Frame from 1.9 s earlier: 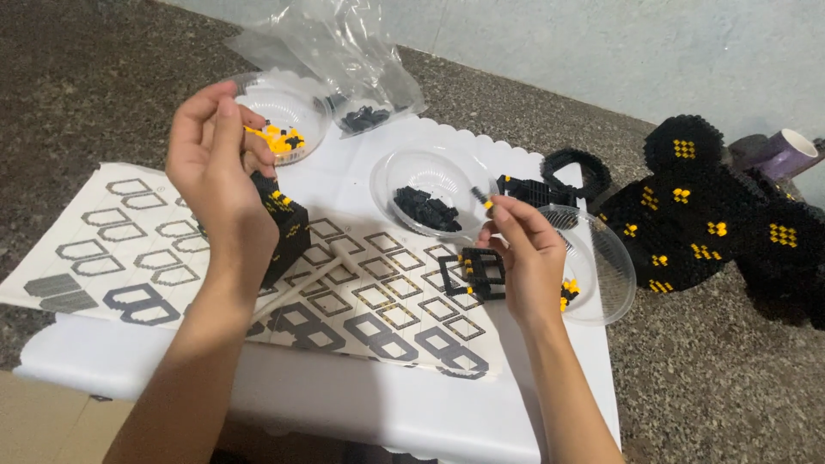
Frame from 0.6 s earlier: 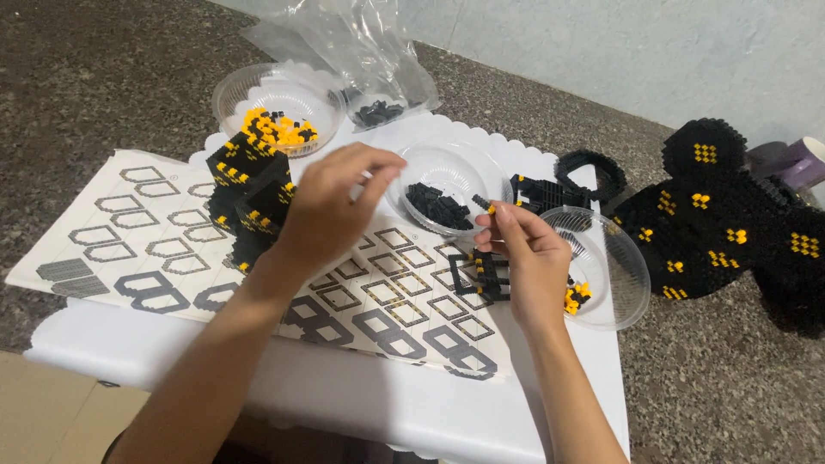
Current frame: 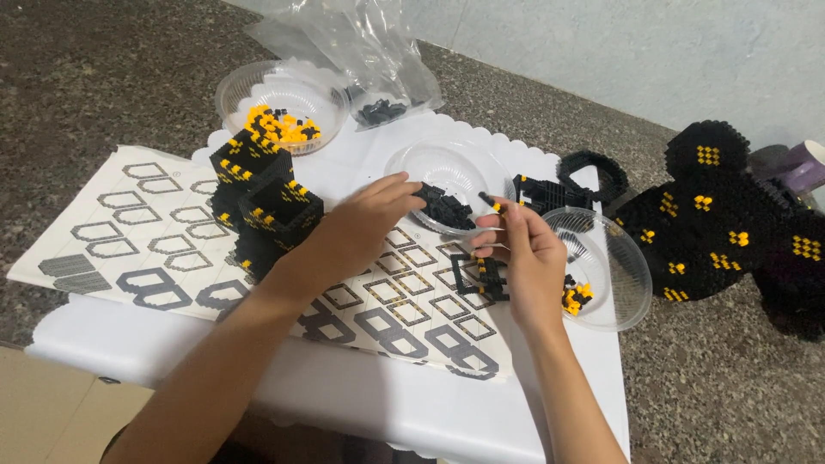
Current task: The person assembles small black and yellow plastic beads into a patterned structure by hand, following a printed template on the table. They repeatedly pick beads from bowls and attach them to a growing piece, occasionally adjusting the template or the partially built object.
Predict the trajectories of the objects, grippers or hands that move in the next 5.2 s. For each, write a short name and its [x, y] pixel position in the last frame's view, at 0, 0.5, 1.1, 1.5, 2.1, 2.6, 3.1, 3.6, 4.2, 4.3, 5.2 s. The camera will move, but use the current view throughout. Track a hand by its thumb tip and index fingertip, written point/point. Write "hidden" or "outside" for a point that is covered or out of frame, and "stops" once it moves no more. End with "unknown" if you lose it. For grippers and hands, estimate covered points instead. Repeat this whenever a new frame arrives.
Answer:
black and yellow bead strip: [492, 204] [474, 212] [464, 217] [466, 217] [462, 217] [472, 210] [461, 224] [472, 226] [474, 226] [473, 224] [461, 228]
clear plastic bowl of black beads: [446, 184] [435, 180] stops
small black bead piece: hidden hidden hidden hidden [410, 179] [406, 173] [418, 184] [437, 211] [439, 214] [444, 212] hidden
left hand: [377, 214]/[418, 206] [395, 226]/[410, 231] [413, 226]/[421, 224] [426, 208]/[430, 196] [411, 183]/[416, 172] [403, 182]/[405, 167] [418, 195]/[420, 173] [437, 227]/[443, 207] [440, 227]/[444, 210] [434, 220]/[438, 209] [436, 219]/[441, 210]
right hand: [511, 211]/[489, 201] [487, 219]/[476, 210] [477, 226]/[467, 214] [478, 225]/[470, 214] [471, 225]/[465, 215] [483, 218]/[478, 207] [470, 227]/[469, 219] [469, 225]/[463, 224] [464, 230]/[458, 221] [467, 228]/[459, 219] [455, 236]/[454, 219]

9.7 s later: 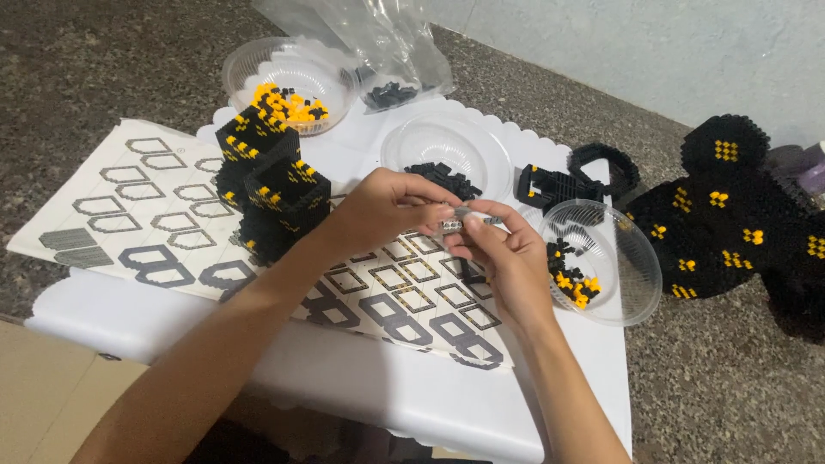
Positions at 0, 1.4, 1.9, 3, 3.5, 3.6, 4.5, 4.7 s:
black and yellow bead strip: [472, 223] [436, 247] [433, 246] [434, 255] [436, 251] [438, 251] [486, 206] [487, 209]
small white plastic hammer: hidden [431, 228] [435, 213] [431, 225] [379, 205] hidden hidden hidden
left hand: [450, 212]/[455, 207] [422, 224]/[414, 234] [425, 206]/[421, 218] [423, 229]/[418, 241] [378, 209]/[370, 219] [362, 227]/[364, 225] [466, 183]/[470, 185] [466, 186]/[474, 189]
right hand: [467, 222]/[468, 205] [453, 254]/[446, 229] [447, 256]/[443, 228] [450, 261]/[442, 236] [449, 260]/[441, 238] [448, 256]/[442, 236] [485, 213]/[495, 193] [480, 215]/[487, 191]

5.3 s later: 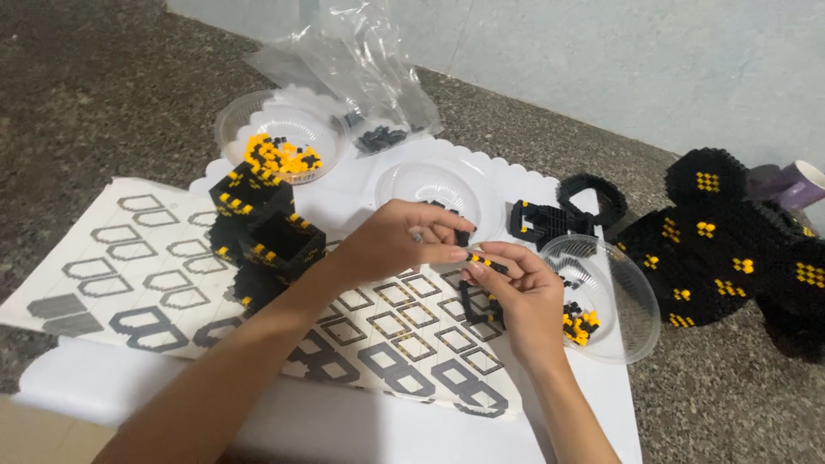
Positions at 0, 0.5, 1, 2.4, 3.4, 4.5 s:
left hand: [461, 250]/[471, 229] [457, 251]/[464, 227] [462, 257]/[469, 225] [408, 268]/[414, 257] [425, 235]/[436, 218] [433, 224]/[437, 216]
right hand: [473, 270]/[482, 246] [469, 273]/[478, 244] [478, 270]/[481, 250] [493, 254]/[493, 240] [489, 256]/[488, 244] [485, 254]/[485, 243]

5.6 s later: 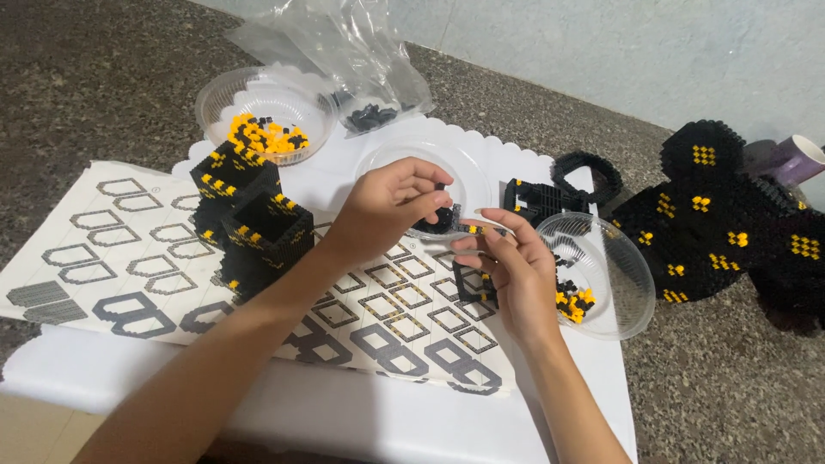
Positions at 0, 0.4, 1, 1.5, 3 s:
black and yellow bead strip: [480, 229] [481, 231] [472, 234] [467, 236] [461, 260]
small black bead piece: [440, 188] [433, 191] [437, 195] [451, 218] [445, 239]
left hand: [443, 196]/[448, 185] [436, 198]/[437, 187] [431, 203]/[427, 195] [444, 215]/[446, 209] [447, 227]/[452, 220]
right hand: [493, 234]/[483, 213] [495, 233]/[484, 212] [485, 237]/[473, 217] [478, 239]/[469, 220] [447, 255]/[443, 248]

